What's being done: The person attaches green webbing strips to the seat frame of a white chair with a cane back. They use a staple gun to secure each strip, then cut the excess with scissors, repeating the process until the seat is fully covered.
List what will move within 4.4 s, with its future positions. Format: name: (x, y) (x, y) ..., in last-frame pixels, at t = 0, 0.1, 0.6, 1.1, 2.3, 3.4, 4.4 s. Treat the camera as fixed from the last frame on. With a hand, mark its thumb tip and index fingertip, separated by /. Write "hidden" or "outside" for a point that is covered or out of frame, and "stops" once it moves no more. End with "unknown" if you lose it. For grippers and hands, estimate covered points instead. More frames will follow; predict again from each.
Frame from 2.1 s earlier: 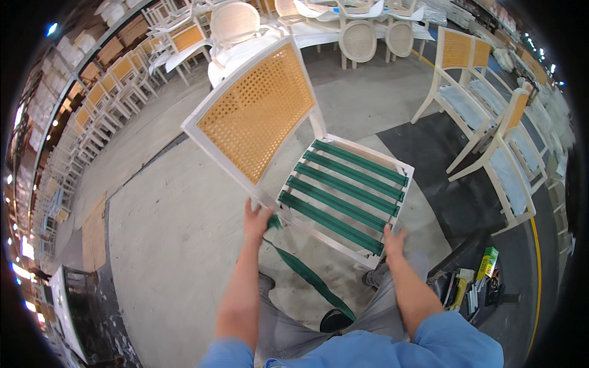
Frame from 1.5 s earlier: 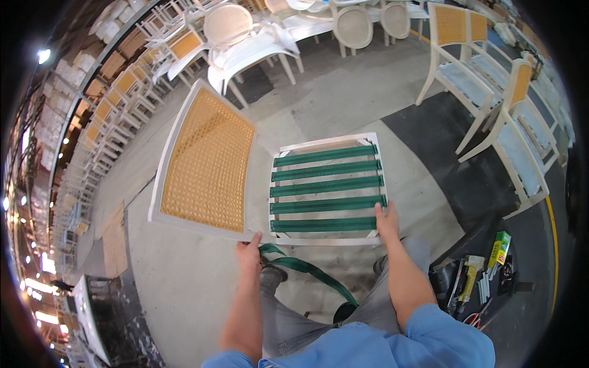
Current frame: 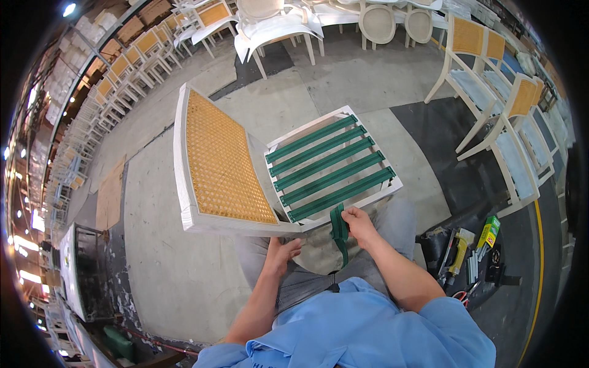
white chair with cane back: (271, 179) (266, 180) (267, 202) (275, 202) stops
green webbing strip: (340, 232) (333, 230) (331, 247) (330, 236) (316, 219) (307, 207) (299, 196)
left hand: (297, 237)/(284, 227) (294, 234)/(285, 225) (281, 253)/(286, 241) (309, 221)/(316, 215) (296, 191)/(296, 189) (278, 168)/(276, 163) (271, 159)/(275, 161)
right hand: (341, 211)/(340, 215) (335, 209)/(335, 212) (333, 239)/(333, 242) (333, 220)/(330, 218) (309, 199)/(306, 201) (289, 170)/(288, 172) (281, 157)/(282, 157)

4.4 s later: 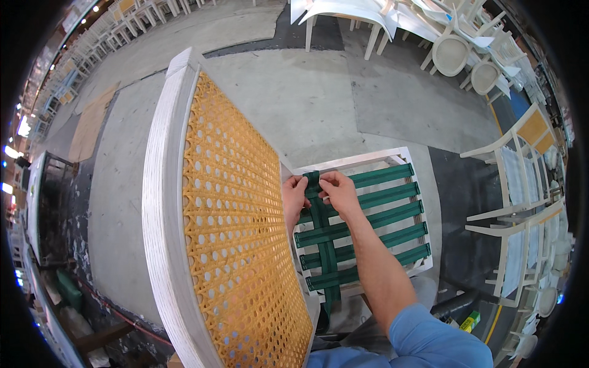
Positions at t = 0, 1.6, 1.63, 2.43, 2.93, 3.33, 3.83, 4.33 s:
green webbing strip: (325, 241) (327, 242) (328, 242) (299, 237) (325, 244) (329, 238) (333, 238) (334, 238)
yellow pneumatic staple gun: (445, 336) (445, 336) (445, 336) (445, 336) (460, 324) (389, 207) (331, 179) (328, 182)
left hand: (305, 176)/(308, 179) (314, 192)/(305, 173) (314, 191)/(305, 172) (307, 184)/(303, 165) (313, 188)/(305, 169) (315, 188)/(306, 168) stops
right hand: (321, 183)/(321, 180) (310, 171)/(311, 169) (310, 171)/(311, 169) (445, 332)/(447, 334) (449, 323)/(459, 310) (380, 192)/(379, 186) (315, 165)/(320, 169) (311, 168)/(318, 173)

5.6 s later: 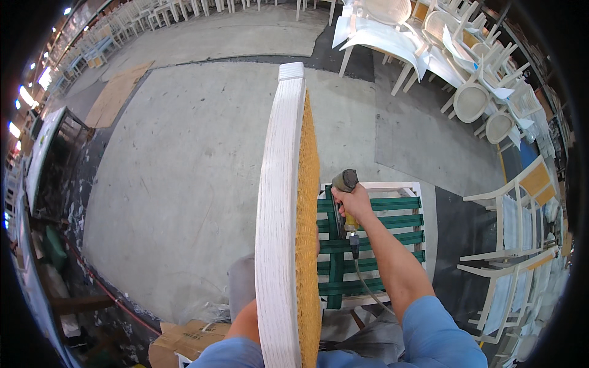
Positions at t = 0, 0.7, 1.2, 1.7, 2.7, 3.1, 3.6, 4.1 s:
white chair with cane back: (313, 241) (313, 241) (338, 208) stops
green webbing strip: (336, 256) (315, 234) (315, 234) (326, 233) (321, 253) (313, 251) (318, 243) (313, 251)
yellow pneumatic staple gun: (347, 202) (457, 294) (421, 365) (423, 360) stops
left hand: (322, 227)/(313, 208) (311, 229)/(313, 218) (314, 274)/(311, 269) (345, 266)/(335, 263) (331, 285)/(327, 286) (333, 264)/(339, 276) (335, 262)/(340, 274) (335, 268)/(339, 277)
right hand: (333, 188)/(338, 193) (456, 278)/(452, 277) (434, 350)/(428, 349) (436, 358)/(438, 354) (328, 275)/(329, 278) (323, 271)/(325, 268) (339, 264)/(327, 269) (343, 246)/(330, 250)

